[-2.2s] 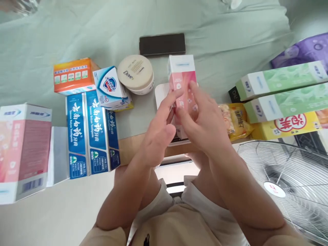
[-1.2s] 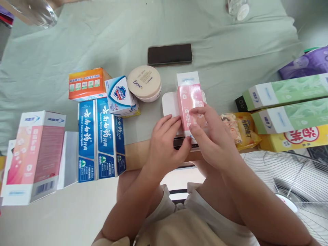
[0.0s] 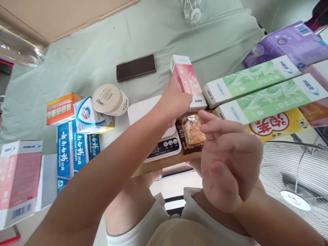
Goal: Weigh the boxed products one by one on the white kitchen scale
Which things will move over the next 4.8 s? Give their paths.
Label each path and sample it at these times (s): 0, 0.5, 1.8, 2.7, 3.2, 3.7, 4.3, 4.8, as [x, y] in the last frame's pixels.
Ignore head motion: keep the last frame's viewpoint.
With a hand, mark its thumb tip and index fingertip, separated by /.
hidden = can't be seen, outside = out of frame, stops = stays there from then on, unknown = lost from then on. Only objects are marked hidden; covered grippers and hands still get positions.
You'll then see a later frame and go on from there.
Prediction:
pink and white toothpaste box: [179, 84] [185, 83] [193, 83] stops
pink and white toothpaste box: [18, 183] [18, 183] [18, 183] [8, 191] [7, 180] [90, 134] [144, 117] [144, 117]
right hand: [214, 161]/[209, 158] [179, 148]/[178, 126] [149, 164]/[140, 157] [25, 224]/[19, 201] [10, 214]/[15, 185] unknown

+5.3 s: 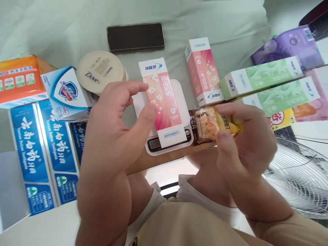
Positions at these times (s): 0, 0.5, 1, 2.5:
pink and white toothpaste box: [162, 102] [162, 102] [162, 102] [207, 62]
left hand: [152, 105]/[151, 87] [139, 102]/[144, 83] [149, 114]/[147, 102] [207, 90]/[193, 72]
right hand: [216, 131]/[215, 113] [217, 129]/[222, 109] [179, 141]/[178, 121] [210, 128]/[219, 102]

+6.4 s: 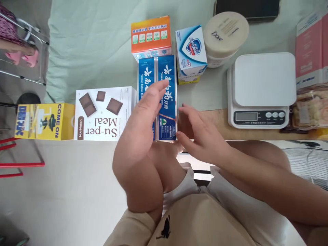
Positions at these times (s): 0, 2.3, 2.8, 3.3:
blue Yunnan Baiyao toothpaste pack: [167, 98] [285, 35] [292, 63] [293, 63]
right hand: [176, 133]/[176, 111] [257, 131]/[295, 64] [294, 106]/[307, 61] outside

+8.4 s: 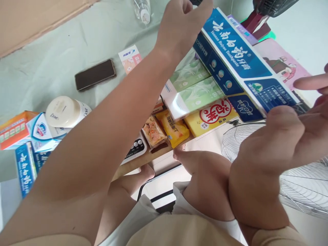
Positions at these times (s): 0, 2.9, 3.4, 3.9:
blue Yunnan Baiyao toothpaste pack: [30, 167] outside [31, 156] [61, 152]
right hand: [291, 115]/[275, 87] outside [71, 184]/[70, 143] unknown

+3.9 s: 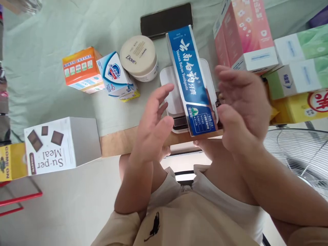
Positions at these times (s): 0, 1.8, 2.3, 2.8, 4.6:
blue Yunnan Baiyao toothpaste pack: [191, 81] hidden outside outside hidden

